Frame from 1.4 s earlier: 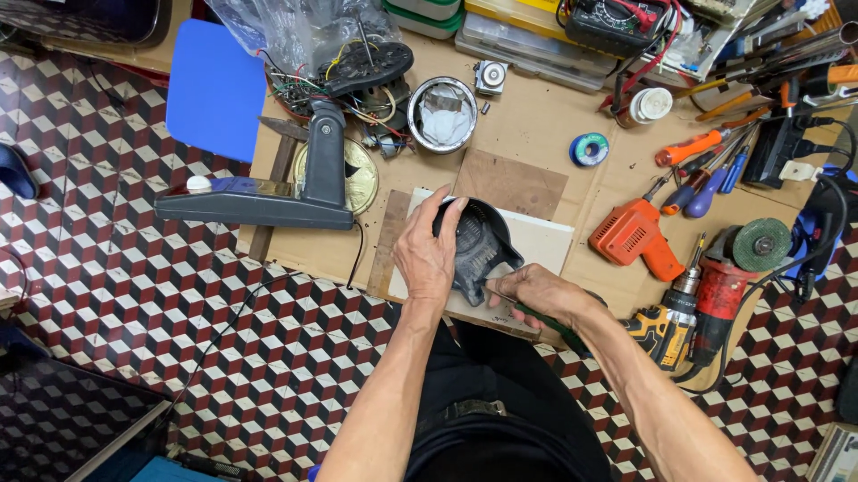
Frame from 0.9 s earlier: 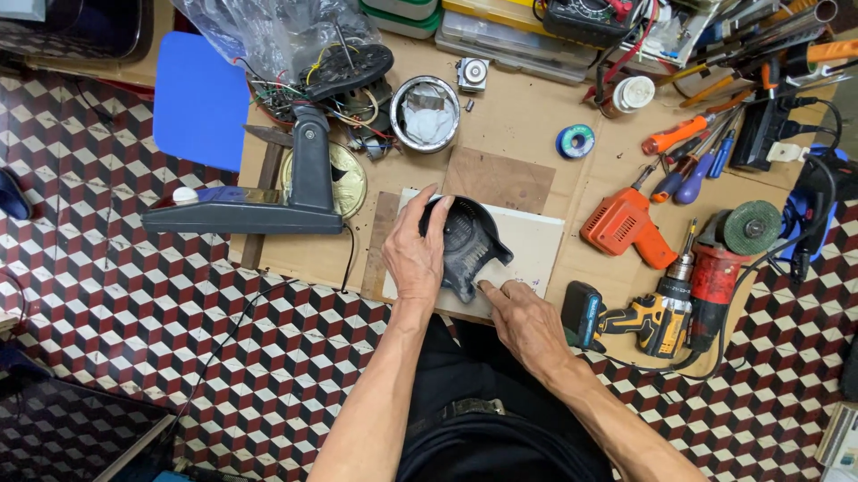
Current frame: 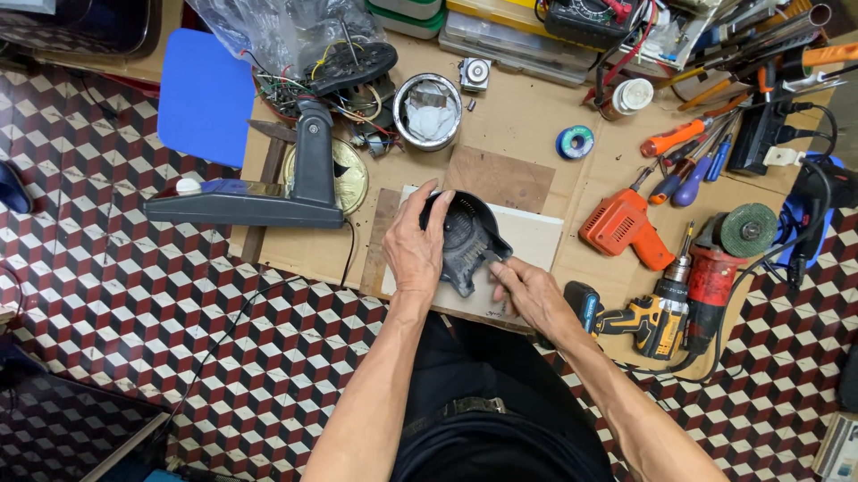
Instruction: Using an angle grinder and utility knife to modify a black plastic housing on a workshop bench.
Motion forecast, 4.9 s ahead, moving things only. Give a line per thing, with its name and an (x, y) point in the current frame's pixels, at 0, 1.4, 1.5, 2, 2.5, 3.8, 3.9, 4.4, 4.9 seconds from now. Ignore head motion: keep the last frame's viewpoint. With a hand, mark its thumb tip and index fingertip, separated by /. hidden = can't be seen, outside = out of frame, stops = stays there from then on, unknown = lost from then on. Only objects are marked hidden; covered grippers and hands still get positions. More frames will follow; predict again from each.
black plastic housing: (466, 238) (466, 237) (467, 241) (465, 241) (469, 239) (464, 221) (456, 233) (438, 223) (417, 226)
green-handled utility knife: hidden (491, 279) (487, 280) (512, 335) (504, 287) (552, 288) (545, 277) (518, 256) (527, 272)
left hand: (447, 197)/(432, 184) (446, 194)/(432, 181) (446, 194)/(431, 181) (447, 193)/(434, 180) (450, 194)/(437, 180) (476, 237)/(462, 235) (425, 215)/(420, 214) (391, 251)/(374, 221) (351, 262)/(401, 234)
right hand: (496, 269)/(495, 283) (487, 278)/(494, 303) (484, 278)/(492, 307) (478, 284)/(489, 314) (504, 285)/(494, 303) (534, 272)/(528, 259) (517, 274)/(531, 243) (492, 240)/(498, 253) (488, 243)/(488, 256)

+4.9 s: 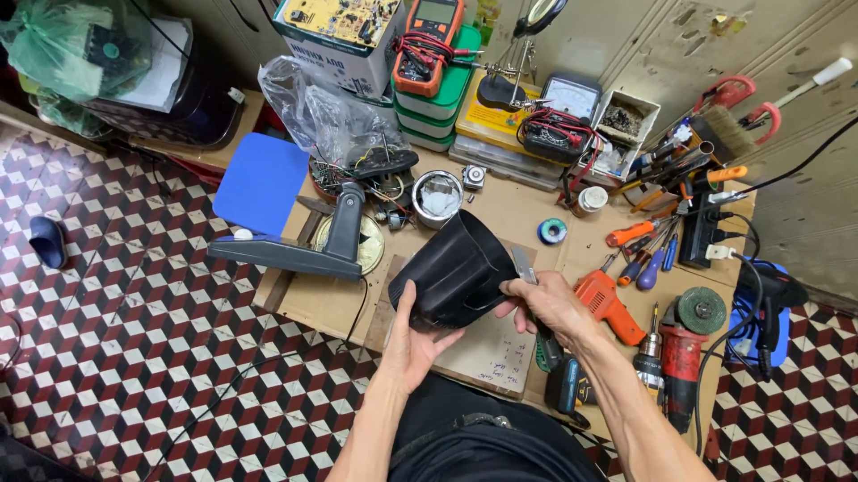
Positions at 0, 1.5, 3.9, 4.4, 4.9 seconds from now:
black plastic housing: (453, 273) (465, 273) hidden hidden (470, 228)
green-handled utility knife: (536, 308) (524, 306) hidden hidden (517, 266)
left hand: (408, 288)/(434, 290) (431, 265)/(419, 275) unknown

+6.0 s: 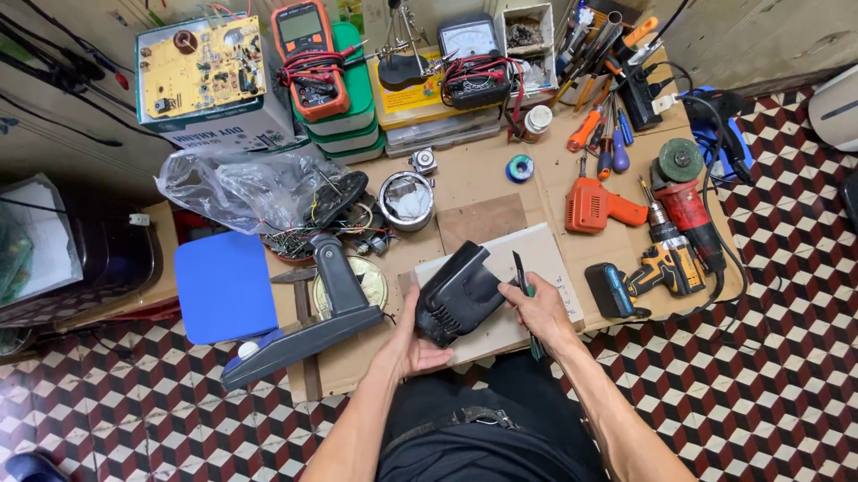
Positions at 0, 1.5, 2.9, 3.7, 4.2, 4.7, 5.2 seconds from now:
black plastic housing: (460, 295) (488, 270) stops
green-handled utility knife: (528, 301) (541, 353) (537, 354) (541, 356) (534, 357) (529, 358) (526, 353)
left hand: (412, 286)/(438, 318) (487, 317)/(470, 264) (493, 319)/(475, 266) (488, 328)/(478, 267) stops
right hand: (503, 287)/(509, 291) (519, 306)/(507, 317) (513, 309)/(499, 322) stops

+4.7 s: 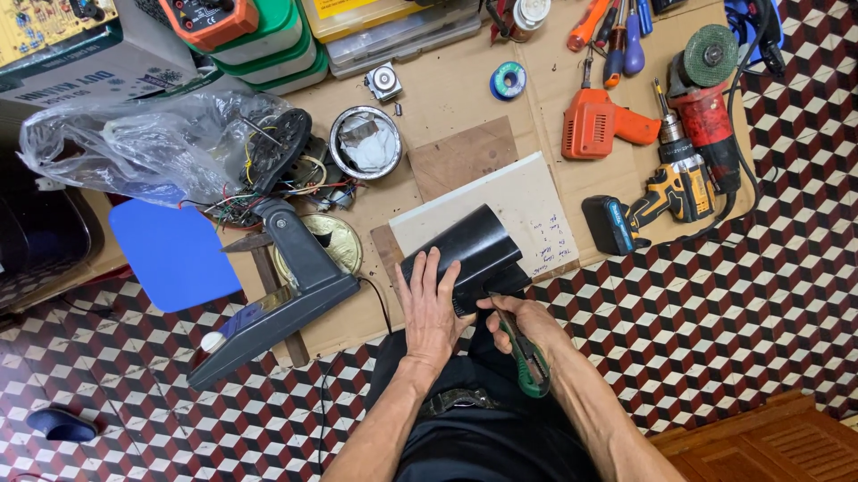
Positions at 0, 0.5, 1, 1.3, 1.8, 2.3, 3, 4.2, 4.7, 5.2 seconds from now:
black plastic housing: (471, 260) (471, 258) (474, 258) (473, 258) (474, 260) (471, 257) (461, 243) (513, 207) (511, 205) (495, 200)
green-handled utility knife: (521, 348) (518, 345) (523, 350) (520, 347) (525, 351) (520, 344) (577, 305) (572, 222) (636, 185) (614, 226)
left hand: (473, 317)/(456, 262) (472, 316)/(458, 263) (470, 316)/(459, 263) (471, 316)/(460, 263) (470, 316)/(459, 264) (471, 315)/(458, 263) (465, 293)/(409, 232) (519, 259)/(479, 193) (536, 249)/(473, 212) (541, 237)/(461, 205)
right hand: (500, 295)/(482, 307) (500, 295)/(481, 306) (501, 298)/(482, 311) (500, 297)/(482, 309) (499, 299)/(482, 313) (497, 296)/(480, 308) (550, 266)/(538, 256) (531, 207)/(528, 196) (598, 146)/(577, 153) (556, 202)/(556, 218)

